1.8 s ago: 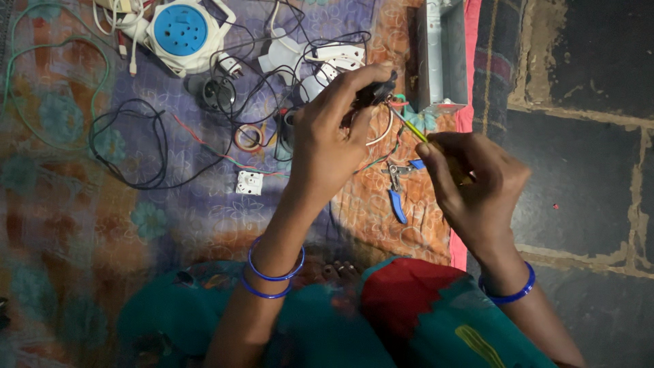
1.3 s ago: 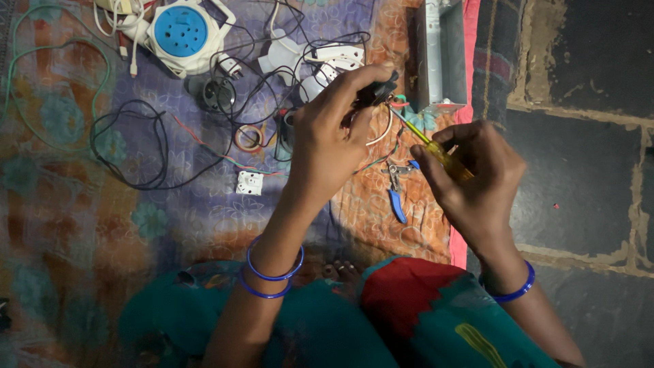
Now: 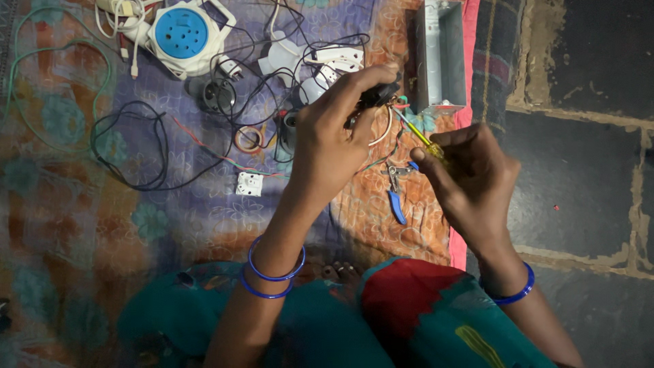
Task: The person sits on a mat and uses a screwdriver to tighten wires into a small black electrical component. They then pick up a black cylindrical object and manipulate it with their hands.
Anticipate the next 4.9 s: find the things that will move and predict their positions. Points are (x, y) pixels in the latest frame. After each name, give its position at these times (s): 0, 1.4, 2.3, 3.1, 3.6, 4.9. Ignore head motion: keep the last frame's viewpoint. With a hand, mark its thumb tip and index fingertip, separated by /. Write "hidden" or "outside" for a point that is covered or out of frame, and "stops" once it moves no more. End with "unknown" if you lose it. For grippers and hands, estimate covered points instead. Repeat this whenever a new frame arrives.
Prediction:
black bulb holder terminal base: (379, 95) (370, 103) (368, 90) (363, 95) (366, 97) (370, 98)
twisted red and green wire: (250, 170) (267, 174) (256, 173) (330, 179) (336, 178) (343, 175)
left hand: (377, 106)/(386, 72) (369, 116)/(375, 84) (358, 101)/(374, 70) (355, 111)/(371, 73) (362, 114)/(374, 76) (359, 114)/(379, 78)
right hand: (417, 152)/(438, 147) (419, 142)/(435, 135) (428, 150)/(439, 149) (418, 147)/(426, 134) (421, 145)/(427, 135) (415, 148)/(425, 140)

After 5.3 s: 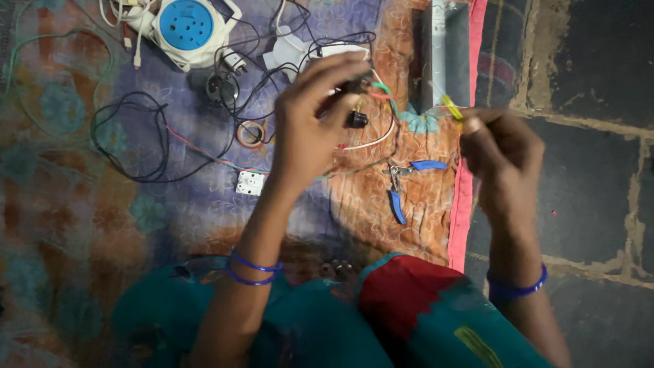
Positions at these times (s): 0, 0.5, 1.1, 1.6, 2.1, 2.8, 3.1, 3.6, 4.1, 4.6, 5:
yellow screwdriver: (453, 109) (415, 145) (412, 160) stops
black bulb holder terminal base: (360, 83) (328, 86) hidden (426, 78) (424, 88) (430, 148) stops
black cylindrical bulb holder cap: (357, 120) (357, 120) (357, 120) (357, 120) (357, 120) (358, 143) (368, 133) (366, 60) (294, 127) (297, 186) (288, 217)
twisted red and green wire: (332, 174) (327, 171) (343, 193) (352, 183) (342, 196) (334, 189) (316, 162) (313, 179) (310, 171) (320, 166) (320, 165)
left hand: (353, 94)/(365, 64) (344, 102)/(346, 66) (360, 116)/(334, 83) (292, 188)/(292, 179) (285, 175)/(286, 175) (256, 133)/(249, 137) (235, 106)/(241, 100) (273, 110)/(288, 96) (294, 109)/(306, 96) (297, 110)/(308, 100) (305, 118)/(319, 108)
right hand: (468, 124)/(463, 126) (419, 131)/(424, 119) (407, 122)/(398, 111) (474, 108)/(467, 102) (426, 136)/(450, 116) (369, 152)/(364, 138) (366, 138)/(376, 114) (389, 35)/outside (340, 66)/outside (351, 104)/(368, 15) (351, 126)/(356, 37)

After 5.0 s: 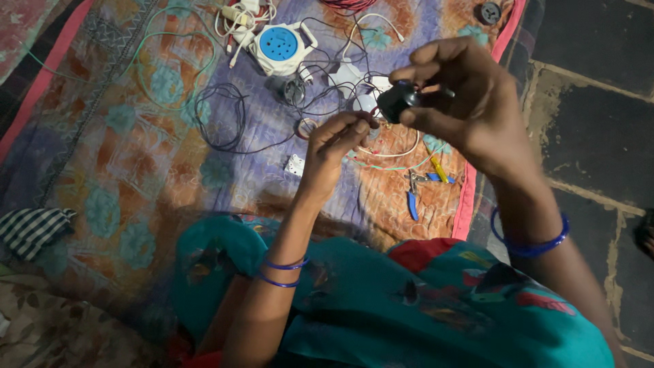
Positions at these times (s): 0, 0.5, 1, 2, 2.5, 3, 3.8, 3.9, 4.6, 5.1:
black cylindrical bulb holder cap: (396, 101) (397, 102) (379, 123) (372, 112) (401, 123) (414, 94) (455, 84) (451, 84) (445, 86) (439, 91)
twisted red and green wire: (364, 165) (368, 167) (374, 171) (389, 163) (398, 99) (405, 49) (453, 42) (459, 40) (448, 47) (441, 45)
left hand: (361, 127)/(371, 124) (361, 132)/(373, 127) (368, 134)/(371, 126) (385, 120)/(384, 88) (418, 129)/(402, 109) (417, 78)/(420, 74) (465, 65)/(457, 60) (468, 61)/(462, 56) (458, 65)/(454, 61) (446, 59)/(449, 58)
right hand: (407, 112)/(420, 59) (403, 121)/(411, 83) (384, 141)/(387, 102) (393, 105)/(396, 96) unknown

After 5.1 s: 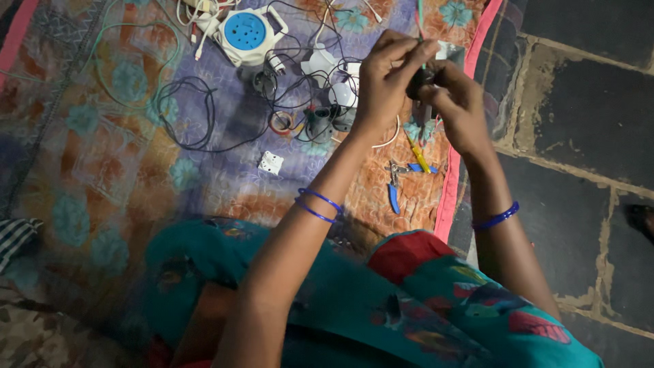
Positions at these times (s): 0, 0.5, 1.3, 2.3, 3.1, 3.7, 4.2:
black bulb holder terminal base: (435, 117) (433, 116) (327, 188) (331, 185) (369, 140) (357, 140) (348, 141)
black cylindrical bulb holder cap: (420, 84) (414, 63) (375, 58) (395, 54) (392, 64) (395, 59) (401, 54)
twisted red and green wire: (421, 31) (416, 20) (304, 25) (378, 7) (391, 33) (391, 23) (400, 26)
left hand: (427, 48)/(430, 46) (422, 32)/(425, 24) (378, 28)/(364, 38) (388, 14)/(381, 31) (380, 0)/(398, 1) outside (393, 0)/(410, 6)
right hand: (430, 91)/(424, 79) (423, 125)/(428, 111) (408, 80)/(406, 70) (369, 66)/(403, 46) (396, 79)/(382, 60) (417, 65)/(388, 49) (383, 60)/(401, 39)

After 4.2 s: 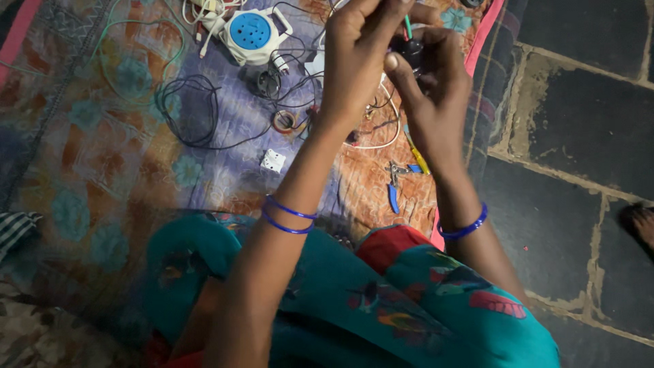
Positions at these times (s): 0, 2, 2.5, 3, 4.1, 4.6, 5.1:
black bulb holder terminal base: (353, 136) (334, 138) (314, 180) (393, 162) (386, 107) (383, 86) (382, 92)
black cylindrical bulb holder cap: (408, 54) (390, 75) (399, 56) (385, 96) (381, 85) (365, 66) (365, 69)
twisted red and green wire: (408, 27) hidden (396, 31) (368, 35) (340, 14) (314, 13) (316, 17)
right hand: (390, 59)/(408, 39) (385, 84)/(384, 61) (405, 66)/(392, 49) (400, 90)/(375, 94) (396, 77)/(368, 79) (384, 97)/(386, 71) (373, 110)/(405, 79)

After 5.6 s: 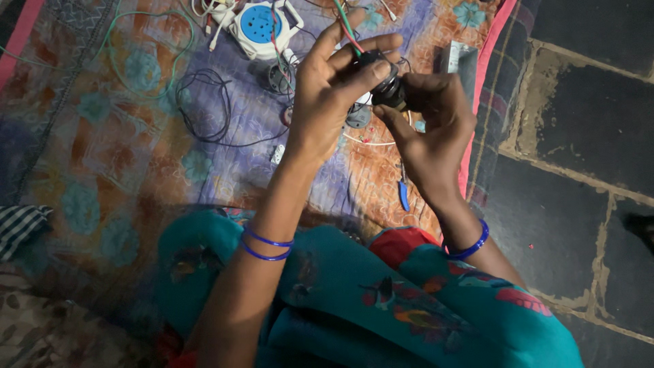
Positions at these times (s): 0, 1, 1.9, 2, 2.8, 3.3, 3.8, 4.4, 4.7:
black bulb holder terminal base: (390, 92) (392, 118) (399, 107) (400, 104) (392, 94) (399, 94) (398, 93) (395, 86) (398, 83)
black cylindrical bulb holder cap: (375, 71) (387, 91) (385, 88) (385, 87) (381, 83) (390, 80) (387, 77) (384, 67) (387, 64)
twisted red and green wire: (340, 15) (345, 15) (312, 17) (311, 18) (307, 1) outside outside outside outside
left hand: (383, 70)/(363, 11) (375, 61)/(393, 44) (371, 56)/(379, 55) (371, 60)/(384, 61) (377, 66)/(372, 40) (389, 72)/(388, 27) (391, 61)/(391, 41) (391, 64)/(386, 32) (393, 70)/(390, 33)
right hand: (376, 109)/(409, 82) (393, 89)/(383, 75) (367, 105)/(399, 84) (368, 106)/(399, 83) (380, 113)/(402, 82) (409, 102)/(405, 82) (391, 102)/(417, 84) (387, 101)/(412, 83) (395, 95)/(413, 80)

